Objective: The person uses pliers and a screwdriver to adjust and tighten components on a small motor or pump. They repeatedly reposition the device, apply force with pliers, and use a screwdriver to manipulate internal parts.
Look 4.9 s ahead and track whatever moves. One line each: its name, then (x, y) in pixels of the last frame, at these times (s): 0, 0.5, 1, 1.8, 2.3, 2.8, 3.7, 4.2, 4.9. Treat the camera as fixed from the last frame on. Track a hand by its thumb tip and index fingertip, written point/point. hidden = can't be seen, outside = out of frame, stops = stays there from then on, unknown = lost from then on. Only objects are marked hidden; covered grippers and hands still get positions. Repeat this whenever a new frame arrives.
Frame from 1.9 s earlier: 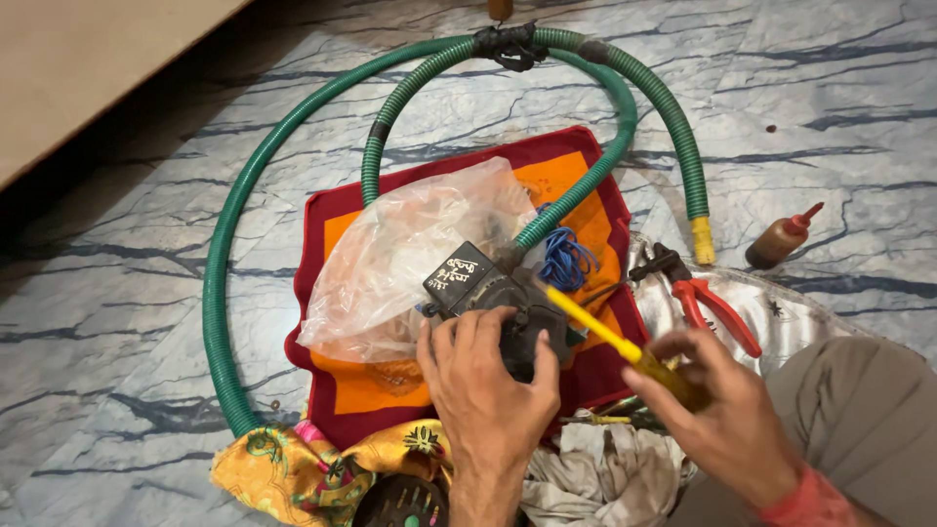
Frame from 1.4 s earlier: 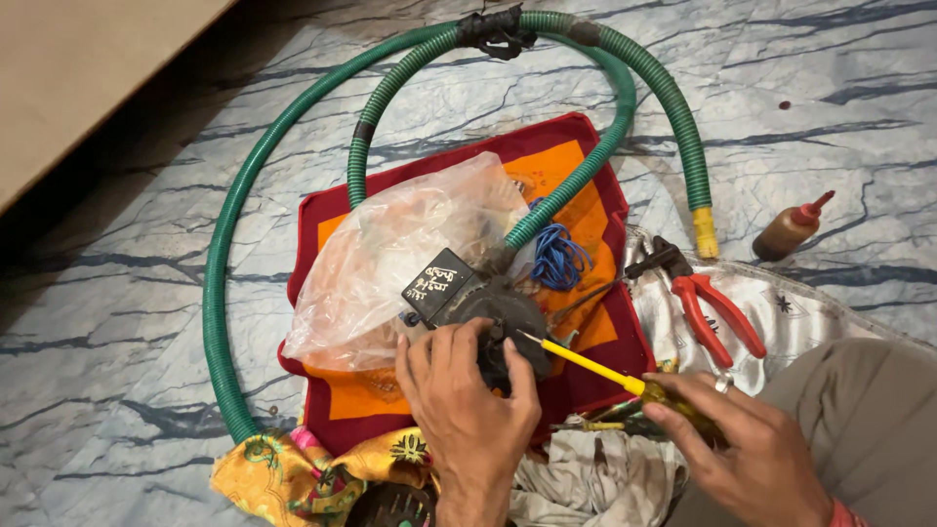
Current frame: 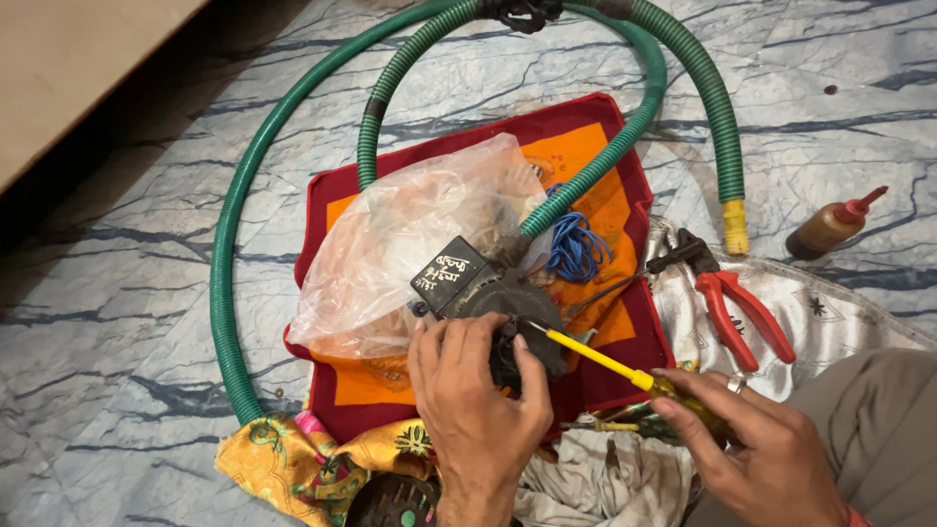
yellow screwdriver: (634, 376) (635, 375) (636, 376) (633, 376) (631, 379) (632, 378) (623, 389) (661, 404) (653, 406)
left hand: (518, 344)/(498, 318) (518, 344)/(497, 318) (518, 346)/(501, 320) (521, 342)/(501, 315) (521, 340)/(494, 320) (521, 338)/(504, 322) (519, 342)/(506, 330) (529, 331)/(500, 321) (515, 345)/(516, 330)
right hand: (665, 414)/(669, 375) (667, 412)/(669, 373) (668, 411)/(671, 373) (657, 409)/(661, 369) (666, 424)/(662, 371) (671, 422)/(668, 374) (649, 433)/(648, 384) (691, 446)/(689, 388) (681, 447)/(691, 401)

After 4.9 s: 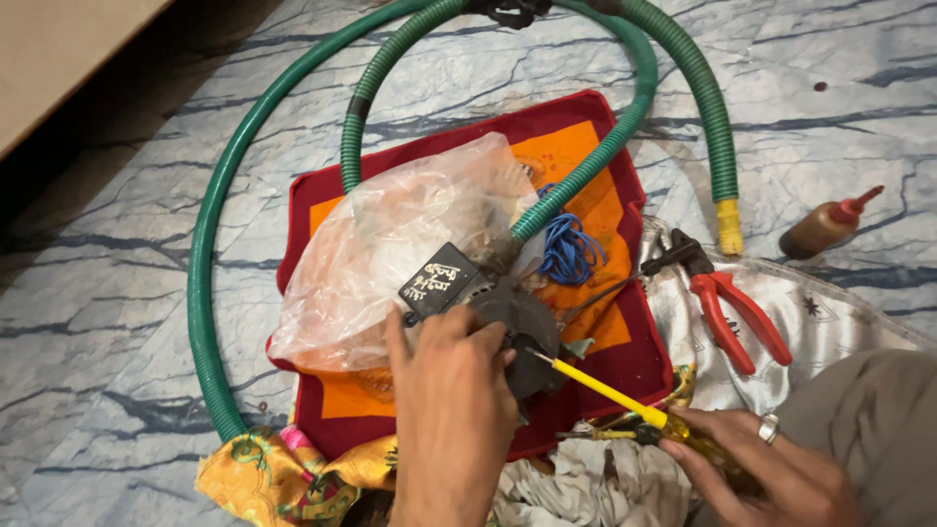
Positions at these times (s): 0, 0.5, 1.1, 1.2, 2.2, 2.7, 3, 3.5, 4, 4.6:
yellow screwdriver: (646, 411) (632, 418) (626, 412) (626, 412) (620, 406) (620, 400) (625, 402) (625, 401) (625, 401) (622, 408)
right hand: (675, 453)/(684, 406) (665, 452)/(668, 420) (645, 456)/(661, 415) (648, 461)/(661, 417) (643, 456)/(654, 405) (654, 443)/(643, 403) (650, 446)/(645, 401) (654, 446)/(656, 400) (654, 450)/(657, 401) (643, 451)/(654, 408)

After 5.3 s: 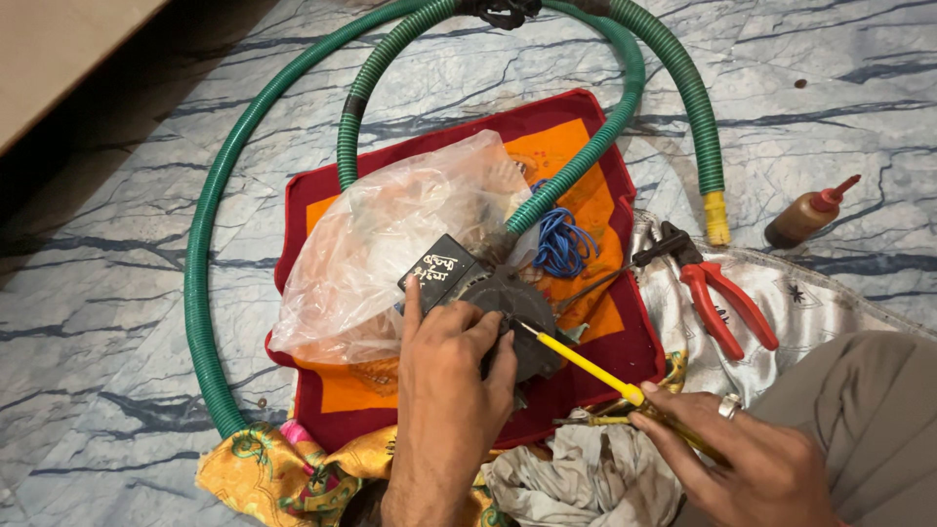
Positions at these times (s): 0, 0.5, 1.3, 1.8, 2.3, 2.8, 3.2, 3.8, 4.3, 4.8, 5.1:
yellow screwdriver: (624, 389) (625, 388) (632, 386) (625, 391) (671, 374) (699, 326) stops
long black-handled screwdriver: (625, 268) (625, 268) (625, 268) (625, 268) (625, 268) (625, 268) (644, 271) (635, 402) (621, 407) stops
right hand: (645, 435)/(653, 386) (650, 433)/(650, 395) (657, 428)/(665, 380) (647, 433)/(653, 388) (703, 412)/(685, 365) (688, 290)/(683, 260) (669, 278)/(656, 256) (675, 446)/(676, 404) (670, 435)/(656, 414) (646, 443)/(640, 415) (650, 447)/(643, 411)

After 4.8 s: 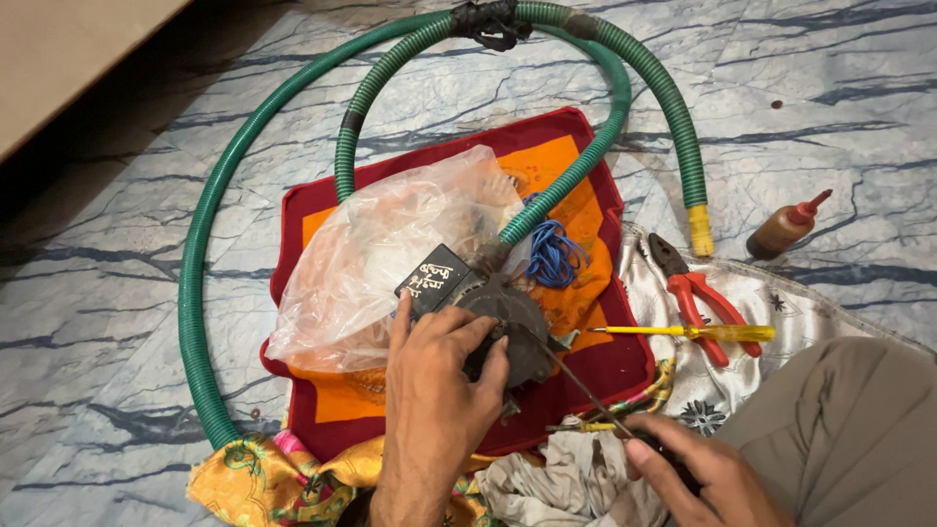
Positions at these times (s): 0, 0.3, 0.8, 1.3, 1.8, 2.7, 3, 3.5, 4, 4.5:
right hand: (632, 448)/(626, 421) (636, 452)/(629, 417) (631, 445)/(624, 411) (630, 446)/(623, 412) (629, 446)/(622, 412) (625, 447)/(621, 408) (637, 443)/(629, 411) (643, 430)/(628, 434) (654, 410)/(637, 450) (637, 462)/(627, 434)

